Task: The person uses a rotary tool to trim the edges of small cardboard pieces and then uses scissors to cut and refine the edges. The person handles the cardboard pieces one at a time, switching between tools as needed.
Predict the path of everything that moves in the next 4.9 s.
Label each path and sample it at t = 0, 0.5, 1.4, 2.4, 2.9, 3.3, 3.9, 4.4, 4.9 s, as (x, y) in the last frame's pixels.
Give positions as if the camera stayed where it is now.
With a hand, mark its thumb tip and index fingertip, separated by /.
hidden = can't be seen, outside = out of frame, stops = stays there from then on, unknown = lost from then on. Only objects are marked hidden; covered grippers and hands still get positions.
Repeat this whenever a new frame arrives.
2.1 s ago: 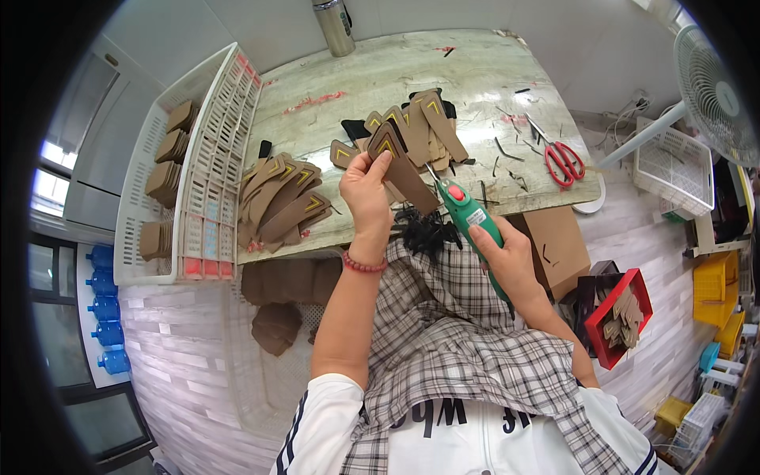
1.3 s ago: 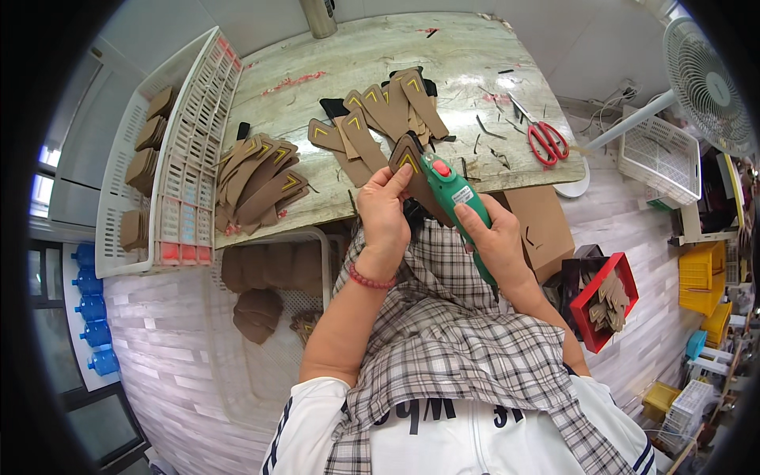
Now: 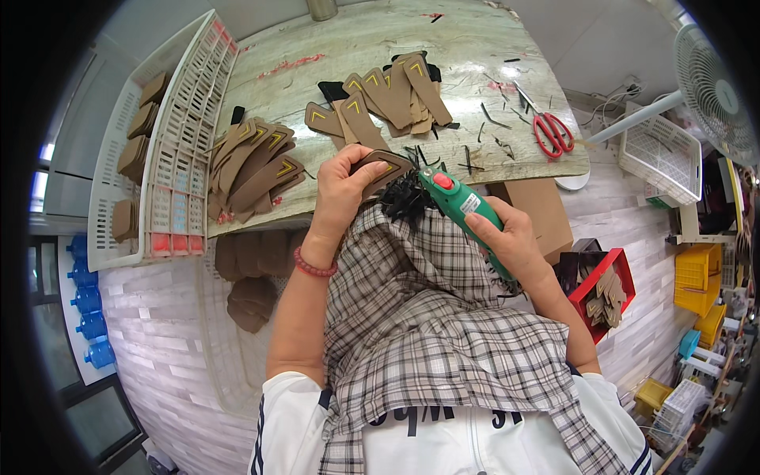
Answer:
green rotary cutting tool: (464, 208) (459, 214) (460, 216) (453, 219) (458, 211) (462, 207) (450, 187) (456, 188) (461, 189)
brown chevron piece: (378, 173) (378, 186) (358, 184) (378, 167) (249, 136) (257, 157) stops
brown chevron piece: (363, 123) (363, 123) (363, 123) (363, 123) (363, 123) (368, 131) (385, 139) (411, 159) (409, 184)
left hand: (384, 165)/(384, 163) (389, 180)/(388, 179) (375, 196)/(374, 190) (399, 185)/(404, 185) (270, 133)/(273, 129) (361, 118)/(343, 99) (367, 127)/(368, 125) (395, 142)/(397, 141) (398, 161)/(402, 158)
right hand: (468, 219)/(469, 217) (465, 226)/(467, 219) (463, 225)/(463, 221) (454, 231)/(458, 222) (460, 220)/(461, 218) (464, 214)/(464, 214) (450, 198)/(455, 194) (456, 200)/(459, 195) (462, 202)/(463, 196)

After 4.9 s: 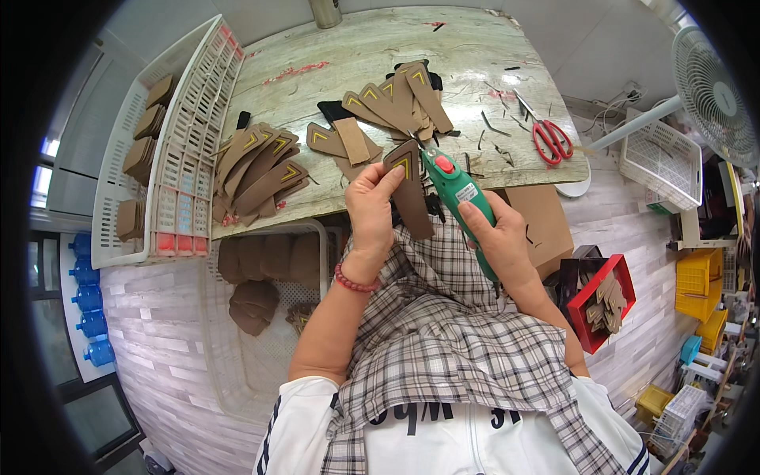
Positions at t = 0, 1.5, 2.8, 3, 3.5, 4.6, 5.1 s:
green rotary cutting tool: (461, 195) (455, 221) (457, 214) (453, 211) (456, 215) (445, 214) (461, 209)
brown chevron piece: (410, 190) (371, 190) (239, 165) stops
brown chevron piece: hidden hidden hidden hidden hidden (377, 188) (407, 172)
left hand: (399, 167)/(403, 165) (373, 182)/(373, 183) (349, 123)/(340, 116) (351, 128)/(346, 121) (358, 126)/(354, 124) (354, 165)/(347, 160) (388, 154)/(381, 155)
right hand: (461, 207)/(462, 202) (458, 233)/(460, 228) (460, 223)/(461, 220) (456, 222)/(457, 221) (460, 224)/(460, 226) (447, 228)/(451, 217) (462, 223)/(462, 216)

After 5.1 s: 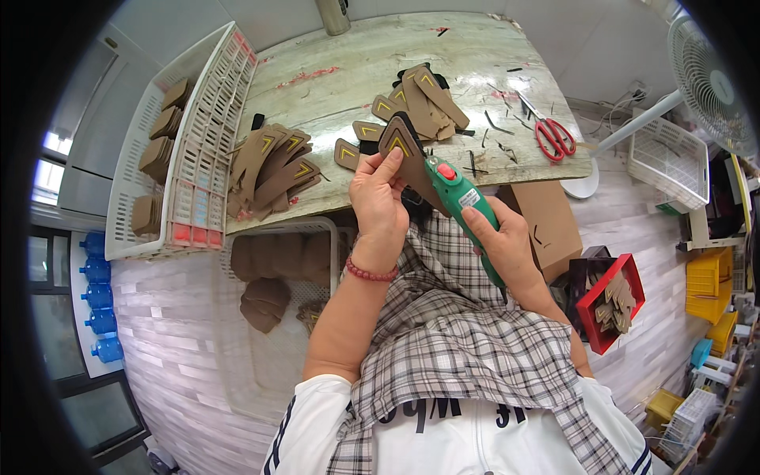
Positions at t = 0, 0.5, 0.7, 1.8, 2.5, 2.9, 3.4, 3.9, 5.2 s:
green rotary cutting tool: (464, 201) (470, 197) (472, 198) (468, 217) (459, 205) (460, 220) (457, 224) (456, 224) (464, 212)
brown chevron piece: (413, 166) (437, 193) (426, 197) (380, 184) (383, 179) (363, 179) (361, 164) (370, 164) (264, 154)
left hand: (395, 149)/(388, 151) (417, 173)/(413, 171) (412, 174)/(411, 171) (381, 173)/(383, 172) (378, 168)/(377, 165) (354, 198)/(358, 194) (388, 185)/(385, 177) (397, 188)/(394, 180) (356, 148)/(355, 151)
right hand: (465, 212)/(466, 208) (469, 208)/(470, 205) (473, 209)/(472, 206) (472, 229)/(471, 225) (461, 218)/(462, 211) (461, 231)/(464, 224) (457, 238)/(464, 228) (457, 236)/(463, 229) (466, 223)/(468, 219)

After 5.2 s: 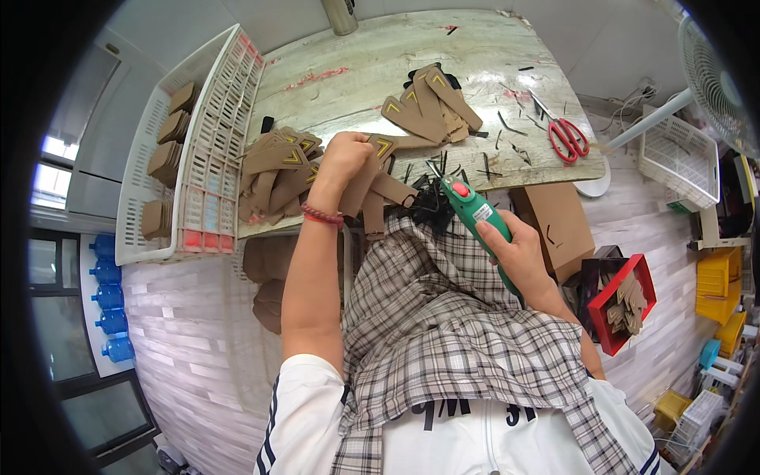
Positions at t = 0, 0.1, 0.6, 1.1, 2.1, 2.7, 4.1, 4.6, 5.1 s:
green rotary cutting tool: (479, 216) (477, 213) (479, 204) (485, 199) (485, 230) stops
brown chevron piece: (363, 176) (369, 167) (430, 170) (452, 185) (404, 193) (408, 204) (390, 169) (398, 173) (400, 178)
left hand: (369, 151)/(367, 153) (367, 146)/(369, 147) (413, 154)/(412, 152) (438, 171)/(442, 166) (410, 186)/(411, 182) (419, 200)/(421, 195) (414, 184)/(412, 177) (423, 191)/(421, 183) (421, 194)/(421, 188)
right hand: (480, 227)/(483, 223) (479, 225)/(481, 222) (481, 215)/(482, 214) (485, 209)/(487, 208) (488, 243)/(492, 237) stops

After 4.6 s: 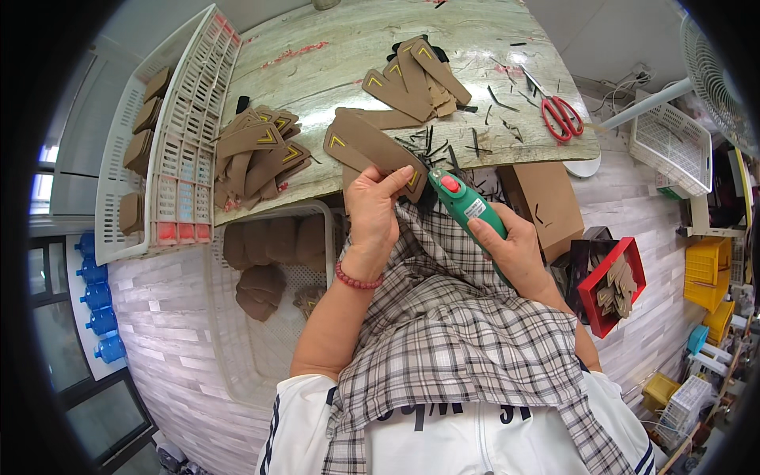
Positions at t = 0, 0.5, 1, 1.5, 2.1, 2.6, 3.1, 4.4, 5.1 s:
green rotary cutting tool: (470, 210) (474, 212) (469, 215) (470, 212) (460, 197) (470, 203) (457, 187) (472, 188) (471, 198)
brown chevron piece: (380, 150) (381, 155) (380, 155) (390, 159) (327, 139) (252, 136) stops
brown chevron piece: (347, 150) (347, 150) (347, 150) (347, 150) (347, 150) (347, 150) (379, 148) (403, 179) (386, 168)
left hand: (407, 169)/(405, 160) (405, 172)/(405, 166) (403, 171)/(404, 166) (411, 178)/(412, 172) (346, 150)/(342, 147) (355, 151)/(328, 146) (356, 130)/(355, 125) (393, 151)/(396, 145) (383, 155)/(388, 154)
right hand: (471, 225)/(476, 216) (475, 226)/(478, 218) (472, 230)/(476, 221) (472, 228)/(475, 218) (461, 211)/(461, 204) (472, 216)/(473, 213) (457, 202)/(462, 191) (474, 199)/(474, 196) (474, 211)/(476, 206)

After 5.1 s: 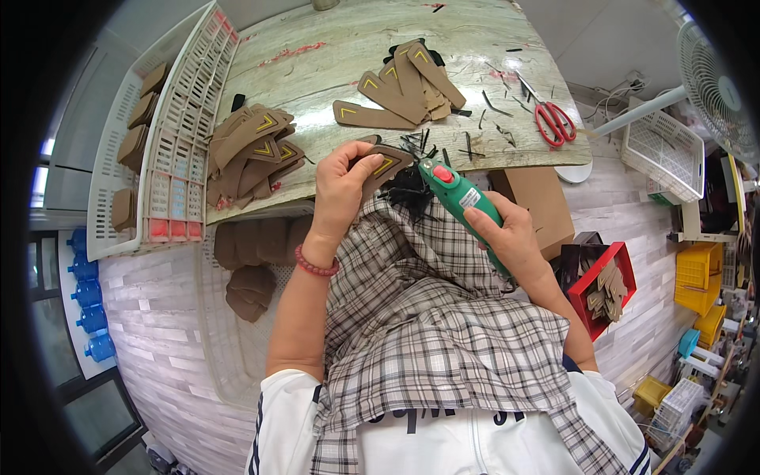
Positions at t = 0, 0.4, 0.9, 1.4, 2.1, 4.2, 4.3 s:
green rotary cutting tool: (464, 201) (461, 209) (444, 199) (461, 203) (455, 193) (471, 202) (471, 204)
brown chevron piece: (380, 170) (374, 177) (362, 177) (239, 145) stops
brown chevron piece: (369, 141) (369, 141) (369, 141) (356, 168) (399, 151) (382, 178) (381, 179)
left hand: (377, 156)/(382, 156) (379, 167)/(377, 168) (357, 166)/(356, 168) (358, 156)/(341, 144) (375, 133)/(376, 129) (386, 163)/(390, 163) (386, 164)/(389, 164)
right hand: (467, 214)/(468, 209) (465, 224)/(467, 215) (449, 214)/(453, 207) (462, 213)/(463, 210) (457, 205)/(457, 201) (476, 215)/(475, 214) (476, 215)/(475, 214)

